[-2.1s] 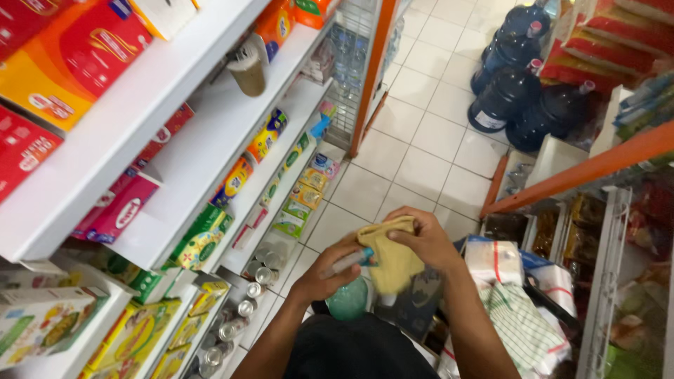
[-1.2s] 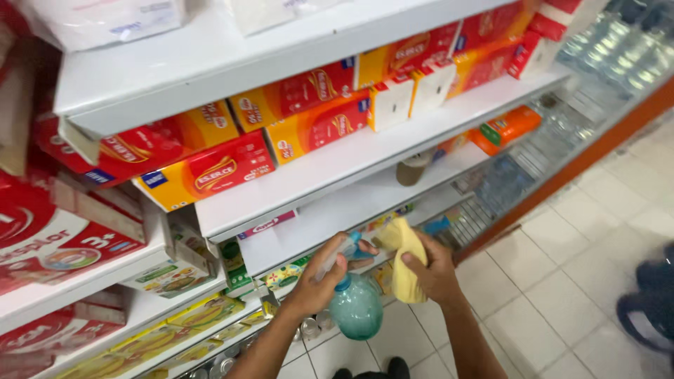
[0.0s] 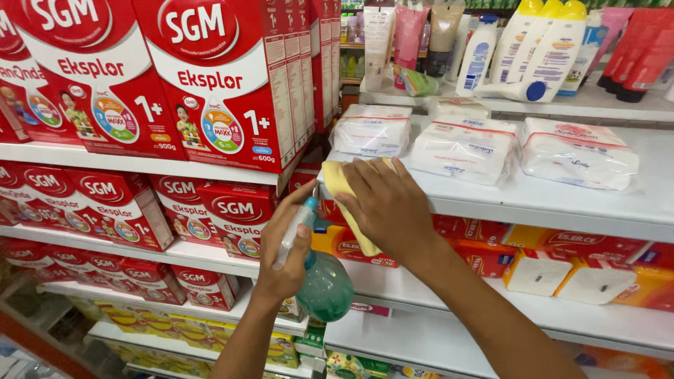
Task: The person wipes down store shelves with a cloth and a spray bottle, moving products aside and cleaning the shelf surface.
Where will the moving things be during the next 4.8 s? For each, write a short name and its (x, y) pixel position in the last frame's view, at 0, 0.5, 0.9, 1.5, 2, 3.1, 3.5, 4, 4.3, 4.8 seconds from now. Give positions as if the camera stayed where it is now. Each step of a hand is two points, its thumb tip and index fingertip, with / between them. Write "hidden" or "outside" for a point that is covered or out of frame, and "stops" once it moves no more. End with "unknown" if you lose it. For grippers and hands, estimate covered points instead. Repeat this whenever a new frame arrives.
teal spray bottle: (321, 276) (320, 269) (370, 288) (412, 288) (320, 271) (471, 264) (410, 273) (348, 253) (338, 252) (376, 242)
yellow cloth: (345, 195) (337, 182) (417, 217) (446, 213) (345, 194) (495, 191) (421, 199) (371, 170) (360, 173) (402, 168)
white cotton pack with red stripe: (463, 149) (463, 149) (463, 149) (493, 153) (372, 116) (359, 117) stops
white cotton pack with red flower print: (578, 155) (578, 155) (578, 155) (578, 155) (578, 155) (534, 153) (474, 139) (394, 56) (360, 84) (347, 86)
left hand: (306, 223)/(317, 211) (311, 223)/(316, 218) (381, 251)/(383, 234) (428, 220)/(434, 228) (311, 191)/(333, 201) (471, 198)/(478, 205) (392, 210)/(403, 212) (328, 165)/(357, 175) (315, 164)/(345, 175) (371, 161)/(390, 174)
right hand: (339, 199)/(348, 166) (352, 204)/(341, 172) (415, 215)/(426, 184) (508, 175)/(518, 152) (383, 121)/(394, 86) (554, 183)/(569, 139) (505, 156)/(521, 126) (415, 74)/(435, 31) (392, 98)/(406, 78) (457, 115)/(464, 101)

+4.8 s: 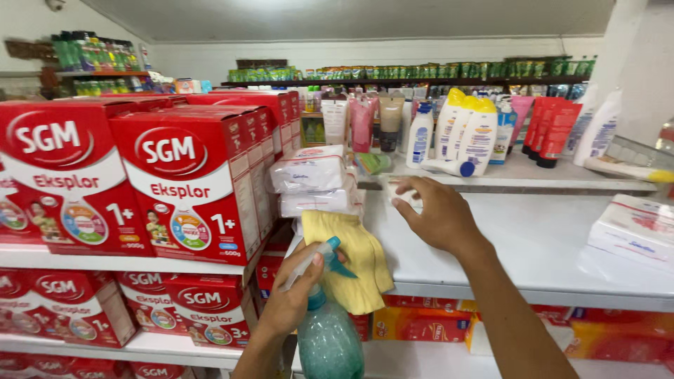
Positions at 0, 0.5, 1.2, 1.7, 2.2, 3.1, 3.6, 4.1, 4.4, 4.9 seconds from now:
teal spray bottle: (329, 332) (418, 315) (634, 345) (657, 363) outside (359, 352) (320, 366) (325, 361) (325, 367) (386, 365)
yellow cloth: (349, 258) (448, 245) (641, 270) (667, 284) (548, 287) (400, 270) (328, 260) (396, 270) (328, 264) (400, 273)
wide white cotton pack with red flower print: (636, 234) (636, 234) (667, 215) (658, 222) stops
left hand: (320, 255)/(340, 262) (423, 236)/(438, 252) (623, 267)/(624, 278) (645, 281)/(643, 292) (516, 300)/(524, 276) (329, 307)/(327, 274) (273, 309)/(277, 278) (293, 308)/(294, 296) (290, 314)/(289, 293) (378, 320)/(371, 301)
right hand: (395, 205)/(401, 192) (486, 255)/(486, 245) outside outside (555, 280)/(542, 254) (413, 289)/(386, 256) (292, 298)/(282, 255) (373, 310)/(362, 265) (310, 301)/(293, 261) (399, 305)/(397, 261)

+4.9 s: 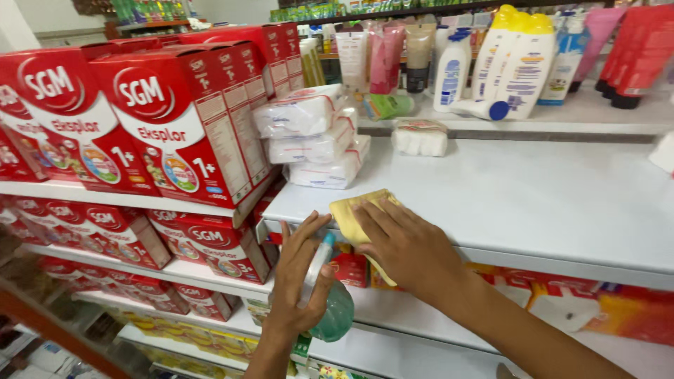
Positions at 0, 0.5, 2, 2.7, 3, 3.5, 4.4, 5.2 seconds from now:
teal spray bottle: (332, 305) (404, 317) (564, 372) outside outside outside (451, 368) (258, 326)
yellow cloth: (363, 219) (526, 247) outside outside outside outside (520, 242) (296, 213)
left hand: (329, 263)/(329, 245) (413, 276)/(416, 257) (613, 332)/(598, 298) outside outside outside (467, 326)/(461, 301) (249, 276)/(254, 263)
right hand: (360, 251)/(359, 206) (521, 275)/(532, 231) outside outside outside outside (492, 264)/(490, 239) (263, 236)/(248, 205)

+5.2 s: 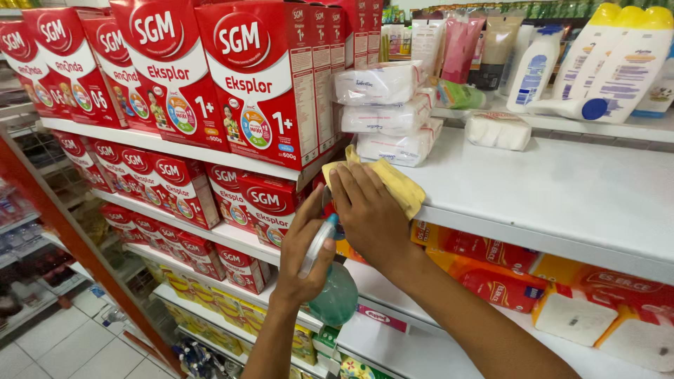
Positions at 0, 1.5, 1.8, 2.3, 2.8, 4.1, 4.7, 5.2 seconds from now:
teal spray bottle: (333, 287) outside outside outside outside outside (320, 297) (326, 296)
yellow cloth: (381, 184) (414, 312) (405, 344) (394, 348) (401, 346) (427, 333) (358, 173) (367, 180)
left hand: (332, 237)/(333, 227) (369, 370)/(412, 369) outside (361, 378)/outside (368, 377)/outside outside (308, 228)/(320, 222) (312, 227)/(326, 227)
right hand: (344, 203)/(336, 169) (420, 365)/(422, 324) outside/(422, 335) (430, 374)/(407, 344) (435, 376)/(417, 341) (465, 375)/(448, 331) (328, 234)/(343, 179) (394, 231)/(369, 192)

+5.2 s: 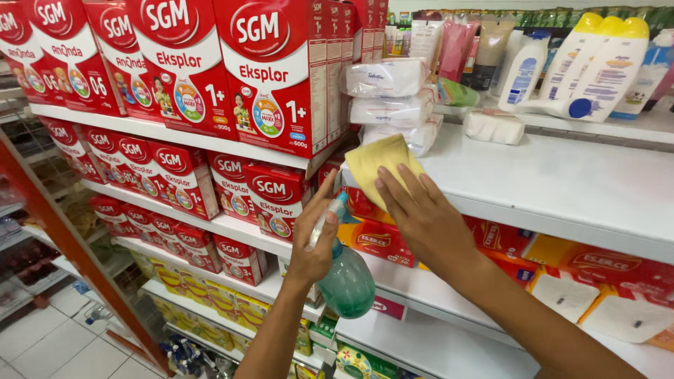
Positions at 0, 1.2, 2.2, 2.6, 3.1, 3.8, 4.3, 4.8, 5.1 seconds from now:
teal spray bottle: (345, 276) (452, 298) outside outside outside (497, 277) (466, 253) (460, 247) (463, 249)
yellow cloth: (381, 168) (499, 212) outside outside outside (582, 181) (501, 172) (497, 169) (473, 151)
left hand: (333, 211)/(342, 213) (477, 254)/(474, 232) outside outside outside (507, 228)/(503, 208) (463, 213)/(459, 198) stops
right hand: (405, 217)/(383, 179) (487, 236)/(506, 190) outside outside outside (558, 183)/(549, 166) (492, 164)/(468, 153) (495, 179)/(471, 150) (479, 153)/(465, 143)

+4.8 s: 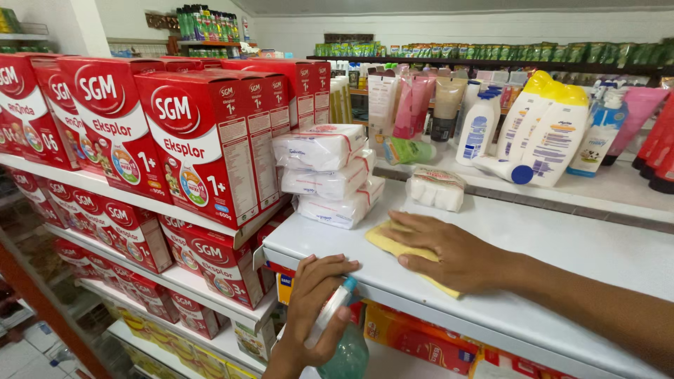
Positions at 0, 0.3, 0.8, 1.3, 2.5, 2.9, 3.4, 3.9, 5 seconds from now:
teal spray bottle: (343, 347) (345, 350) (343, 356) (340, 357) outside outside outside outside outside
yellow cloth: (405, 248) (396, 219) (378, 262) (395, 214) (440, 299) (498, 243) (517, 320) (520, 247) (599, 354)
left hand: (347, 308)/(353, 288) (350, 309)/(354, 287) (351, 313)/(355, 291) (351, 311)/(353, 292) (390, 330)/(388, 307) (446, 355)/(438, 328) (458, 350)/(452, 317) (510, 353)/(502, 323) (555, 361)/(550, 343)
right hand: (401, 261)/(383, 225) (399, 223)/(391, 210) (389, 276)/(370, 251) (404, 221)/(392, 209) (463, 315)/(432, 297) (508, 249)/(492, 237) (543, 336)/(500, 310) (538, 266)/(519, 248) (652, 375)/(594, 335)

